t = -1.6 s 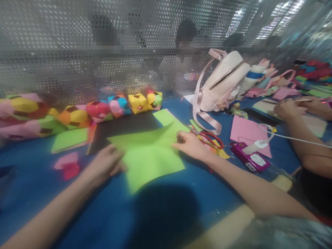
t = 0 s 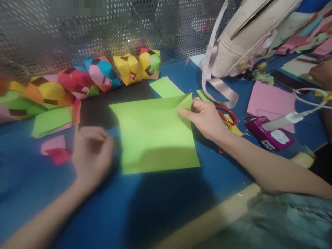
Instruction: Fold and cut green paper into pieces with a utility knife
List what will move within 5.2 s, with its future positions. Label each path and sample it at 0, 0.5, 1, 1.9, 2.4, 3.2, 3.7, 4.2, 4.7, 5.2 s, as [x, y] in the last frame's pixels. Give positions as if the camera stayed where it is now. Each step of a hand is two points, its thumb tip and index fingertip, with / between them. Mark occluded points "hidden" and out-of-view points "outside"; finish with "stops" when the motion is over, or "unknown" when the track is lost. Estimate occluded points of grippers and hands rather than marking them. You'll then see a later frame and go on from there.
large green paper sheet: [157, 135] [159, 140] [152, 147] [149, 141] [148, 143] [150, 145] stops
left hand: [115, 138]/[105, 141] [160, 175]/[162, 147] [133, 139]/[125, 128] [124, 159]/[128, 167] [118, 162]/[127, 168] [129, 166]/[126, 173] stops
right hand: [178, 112]/[180, 114] [176, 122]/[173, 117] [177, 139]/[168, 143] [178, 135]/[182, 142] [176, 137]/[181, 145] [183, 142]/[184, 147] [185, 142]/[188, 147] [187, 143]/[194, 149] [193, 140]/[192, 149] [194, 141]/[193, 151]

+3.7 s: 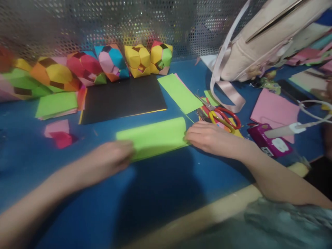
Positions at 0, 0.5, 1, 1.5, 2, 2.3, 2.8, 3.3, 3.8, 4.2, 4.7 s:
left hand: [130, 157]/[128, 164] [130, 156]/[126, 162] [131, 156]/[125, 162] [130, 157]/[126, 164] [121, 164]/[127, 167] [119, 164]/[127, 167] [124, 165]/[128, 167] [127, 152]/[132, 142] [128, 153]/[140, 131] stops
right hand: [188, 139]/[190, 145] [190, 141]/[196, 148] [196, 139]/[193, 148] [197, 140]/[194, 149] [195, 139]/[192, 148] [195, 139]/[191, 148] [196, 140]/[191, 149] stops

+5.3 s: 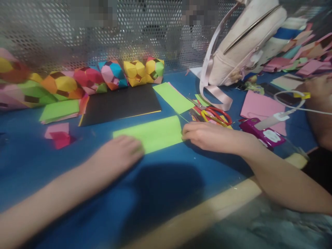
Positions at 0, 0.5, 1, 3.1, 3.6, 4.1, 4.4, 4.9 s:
large green paper sheet: [149, 136] [149, 134] [148, 134] [150, 139] [149, 138] [138, 139] [137, 144] [138, 143]
left hand: [132, 154]/[140, 154] [134, 155]/[145, 153] [133, 155]/[144, 153] [167, 179]/[161, 157] [173, 181]/[165, 156] [172, 181]/[163, 157] stops
right hand: [191, 138]/[189, 146] [192, 137]/[190, 146] [192, 138]/[190, 146] [190, 138]/[187, 147] [180, 137]/[173, 142] [143, 144]/[141, 149] [140, 141]/[135, 147] [143, 139]/[137, 143]

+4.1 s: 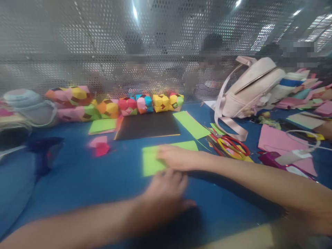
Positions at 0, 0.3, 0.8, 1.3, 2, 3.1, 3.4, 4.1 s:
large green paper sheet: [162, 156] [160, 160] [160, 159] [166, 158] [168, 157] [166, 162] [163, 163] [168, 158]
left hand: [193, 204]/[184, 177] [193, 204]/[184, 177] [191, 202]/[183, 176] [189, 200]/[183, 176] [188, 198]/[183, 175] [190, 200]/[183, 175] stops
right hand: [166, 161]/[163, 166] [162, 158]/[157, 163] [165, 156]/[159, 160] [187, 151]/[179, 154] [186, 144]/[175, 144] [132, 168]/[127, 148] [150, 164]/[145, 145] [183, 158]/[177, 139]

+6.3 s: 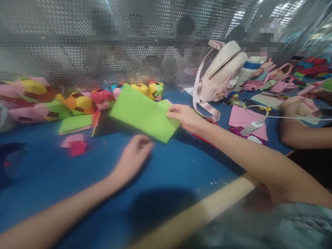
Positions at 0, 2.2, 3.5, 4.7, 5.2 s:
large green paper sheet: [145, 114] [149, 120] [153, 130] [151, 146] [149, 146]
right hand: [166, 115]/[167, 115] [171, 123]/[169, 118] [173, 116]/[172, 121] [170, 130]/[167, 122] [167, 127]/[162, 122]

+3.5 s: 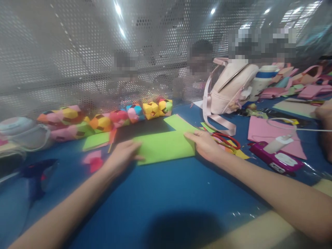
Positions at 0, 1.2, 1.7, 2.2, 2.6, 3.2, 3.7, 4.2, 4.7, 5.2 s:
large green paper sheet: [163, 147] [163, 162] [160, 162] [164, 161] [166, 158] [163, 161] [165, 157] [161, 162] [162, 159] [166, 161]
red and black utility knife: hidden [221, 154] [221, 154] [221, 154] [221, 154] [221, 154] [221, 154] [221, 154] [221, 154] [204, 148]
left hand: [145, 143]/[139, 149] [142, 166]/[133, 168] [141, 162]/[142, 154] [153, 164]/[154, 167] [164, 171]/[163, 164] [168, 173]/[160, 162] [164, 173]/[172, 170] [155, 195]/[163, 191] [146, 181]/[147, 181] [164, 169]/[161, 152]
right hand: [182, 133]/[183, 137] [181, 145]/[178, 137] [178, 143]/[173, 137] [171, 153]/[175, 152] [168, 164]/[172, 152] [166, 169]/[167, 149] [184, 159]/[177, 156] [186, 172]/[182, 175] [202, 164]/[202, 172] [217, 150]/[203, 142]

